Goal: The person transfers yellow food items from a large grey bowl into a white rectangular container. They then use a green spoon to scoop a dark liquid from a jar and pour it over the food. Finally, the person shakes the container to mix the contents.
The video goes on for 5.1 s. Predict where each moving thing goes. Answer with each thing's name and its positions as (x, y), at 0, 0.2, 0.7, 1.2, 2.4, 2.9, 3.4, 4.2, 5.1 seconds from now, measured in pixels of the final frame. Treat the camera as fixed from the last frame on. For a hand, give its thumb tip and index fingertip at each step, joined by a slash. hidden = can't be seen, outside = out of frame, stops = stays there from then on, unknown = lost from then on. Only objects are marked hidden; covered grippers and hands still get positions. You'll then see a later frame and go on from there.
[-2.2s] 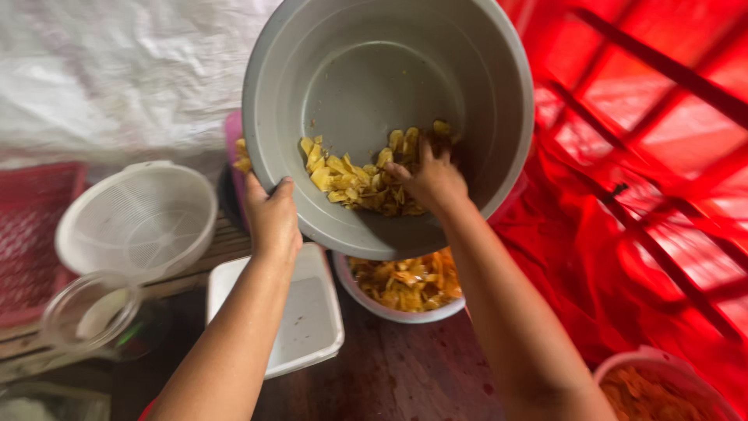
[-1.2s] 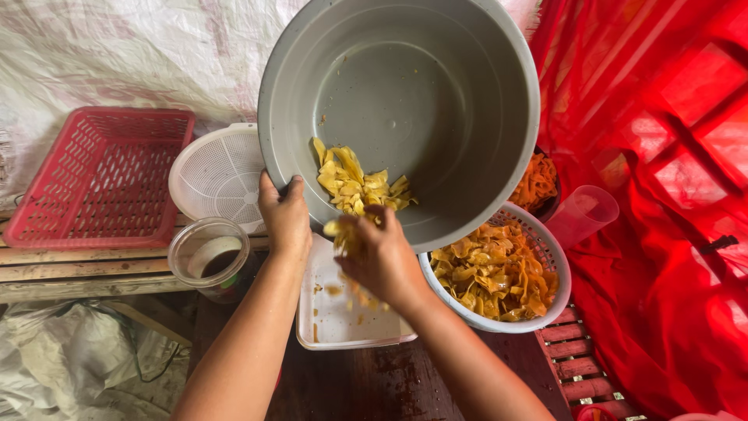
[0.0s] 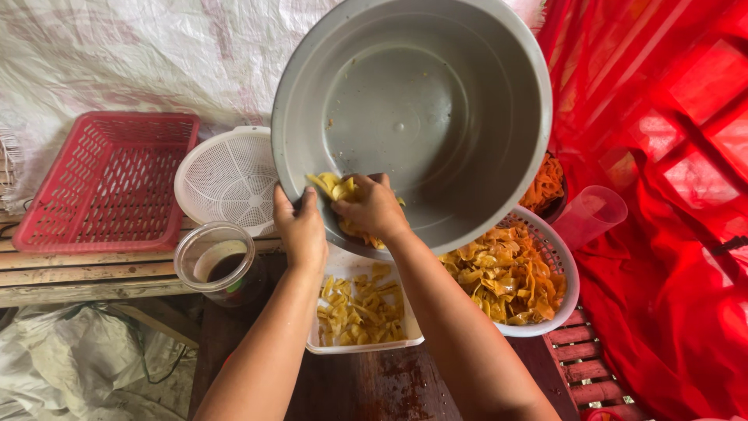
large grey bowl: (411, 124) (393, 120) (406, 117) (402, 123) (419, 133) (407, 129) (391, 127) (388, 126) outside
batch of yellow chips: (356, 208) (352, 228) (362, 306) stops
left hand: (311, 188)/(299, 172) (298, 186)/(284, 170) (302, 189)/(287, 171) (303, 192)/(289, 175) (319, 180)/(309, 160) (306, 176)/(296, 154) (294, 174)/(282, 150) (292, 175)/(283, 152) (613, 272)/(614, 249)
right hand: (337, 208)/(349, 180) (340, 248)/(344, 216) (371, 192)/(374, 174) (381, 204)/(387, 198) (348, 207)/(370, 192) (388, 174)/(395, 167) (371, 248)/(364, 227) (386, 233)/(378, 223) unknown

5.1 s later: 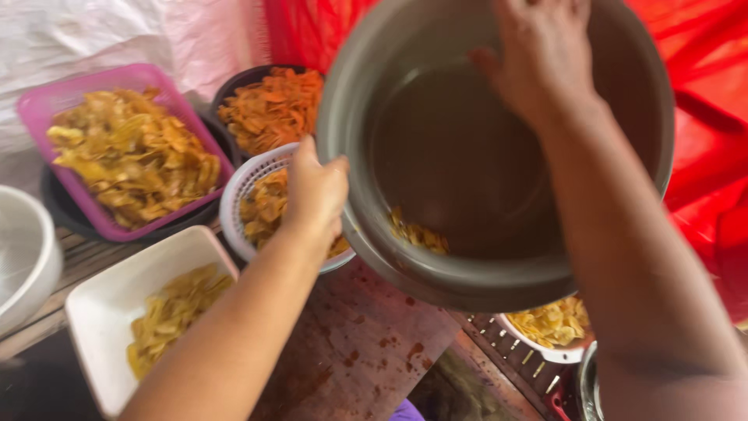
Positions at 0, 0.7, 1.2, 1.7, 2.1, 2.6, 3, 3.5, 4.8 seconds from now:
large grey bowl: (493, 140) (533, 214) (602, 264) (564, 236) stops
black basin of orange chips: (271, 111) (271, 111) (271, 111) (271, 111) (271, 111) (271, 111) (270, 93) (269, 94) (346, 70)
translucent pink cup: (370, 118) (370, 118) (370, 118) (370, 118) (370, 118) (370, 118) (375, 113) (392, 98) hidden
left hand: (340, 161)/(334, 140) (439, 225)/(431, 207) (510, 247)/(500, 229) (454, 195)/(443, 183) (304, 110)/(297, 103) (243, 129)/(234, 128) (241, 135)/(225, 139) (248, 135)/(229, 137) (241, 187)/(247, 185)

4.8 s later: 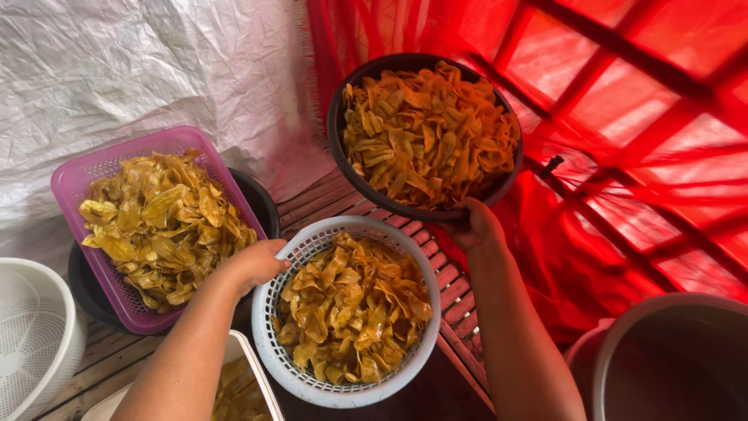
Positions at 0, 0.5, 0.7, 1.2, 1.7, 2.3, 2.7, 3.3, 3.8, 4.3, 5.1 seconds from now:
black basin of orange chips: (425, 137) (493, 216) (501, 238) (499, 275) (506, 280) stops
small handful of chips: hidden hidden hidden hidden hidden hidden (534, 273) (547, 259) (332, 291) hidden hidden
left hand: (292, 263)/(298, 258) (284, 266)/(291, 260) (282, 268)/(290, 263) (281, 276)/(289, 265) (281, 265)/(282, 248) (264, 284)/(276, 262) (274, 282)/(286, 262) (143, 287)/(130, 242) outside outside outside
right hand: (461, 202)/(455, 201) (507, 291)/(499, 285) (508, 311)/(500, 306) (504, 339)/(501, 331) (523, 284)/(575, 284) (501, 269)/(541, 256) (505, 271)/(537, 257) (534, 247)/(558, 242) (320, 305)/(335, 269) (106, 419)/(113, 402) outside

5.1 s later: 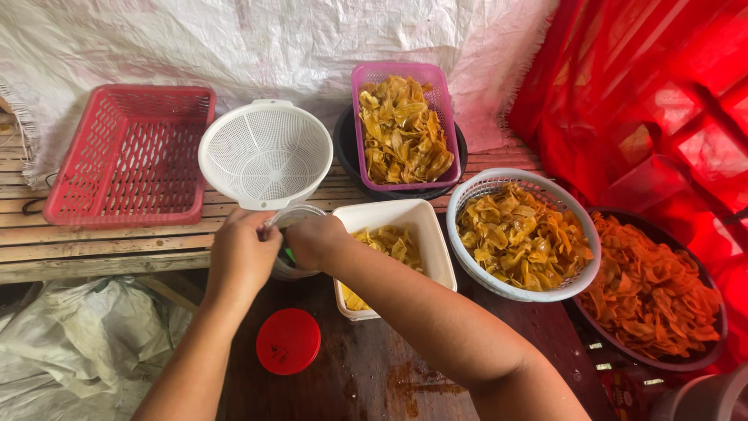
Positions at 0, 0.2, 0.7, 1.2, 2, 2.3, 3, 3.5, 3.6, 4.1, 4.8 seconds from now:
green measuring spoon: (289, 254) (290, 252) (297, 251) (313, 248) (418, 230) (423, 224) (299, 256) (331, 233) (343, 226) (415, 242) (301, 261)
right hand: (297, 256)/(296, 250) (308, 253)/(307, 252) (315, 254)/(311, 251) (331, 239)/(328, 239) (449, 235)/(444, 227) (454, 242)/(448, 230) (308, 247)/(305, 246) (378, 219)/(373, 225) (395, 214)/(390, 222) (443, 256)/(436, 243) (313, 252)/(311, 252)

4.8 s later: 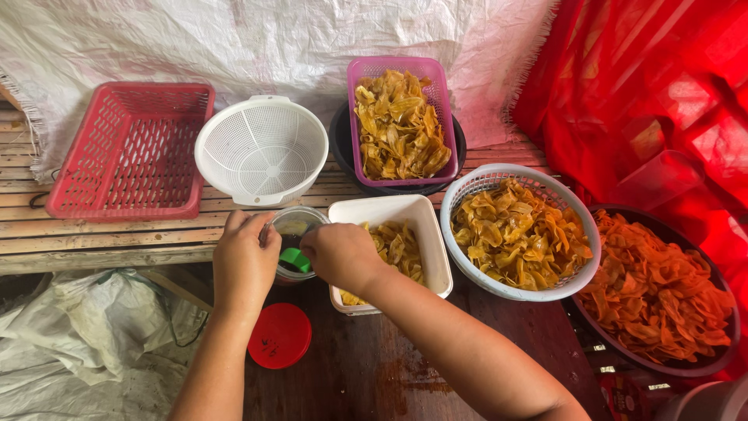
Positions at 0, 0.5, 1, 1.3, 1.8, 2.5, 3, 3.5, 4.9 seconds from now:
batch of yellow chips: (388, 255) (388, 255) (388, 255) (388, 255) (388, 255) (380, 265) (386, 240) (388, 244) (379, 261)
green measuring spoon: (297, 258) (328, 226) (407, 236) (386, 215) (261, 240) stops
clear jar of dark liquid: (294, 246) (299, 246) (300, 247) (299, 249) (260, 237) (241, 244) stops
left hand: (273, 227)/(272, 212) (269, 227)/(268, 212) (270, 226)/(270, 213) (270, 229)/(270, 215) (221, 216)/(218, 207) (332, 255)/(325, 248) (329, 257)/(323, 233) (325, 264)/(320, 240) (324, 285)/(322, 265)
right hand: (312, 250)/(310, 250) (377, 212)/(370, 218) (438, 246)/(432, 233) (422, 231)/(416, 215) (406, 243)/(410, 220) (432, 264)/(445, 231) (448, 255)/(456, 214) (451, 268)/(455, 227) (445, 292)/(447, 256)

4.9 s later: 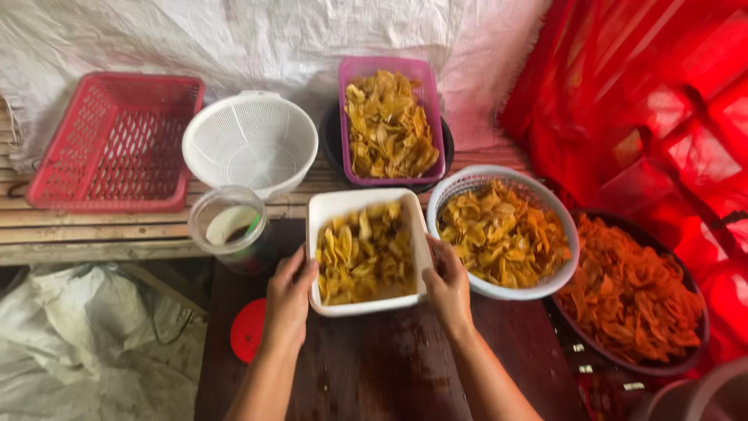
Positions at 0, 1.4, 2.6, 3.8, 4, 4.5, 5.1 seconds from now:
batch of yellow chips: (365, 253) (374, 234) (370, 242) (361, 259) (361, 252) (361, 248) (368, 252)
left hand: (312, 278)/(310, 259) (317, 254)/(311, 229) (314, 256)/(311, 233) (307, 272)/(304, 251) (308, 279)/(306, 258) (307, 273)/(305, 251) (311, 260)/(309, 238)
right hand: (430, 287)/(432, 252) (436, 260)/(444, 228) (435, 268)/(440, 231) (428, 286)/(433, 253) (425, 284)/(429, 249) (429, 279)/(432, 245) (433, 276)/(436, 235)

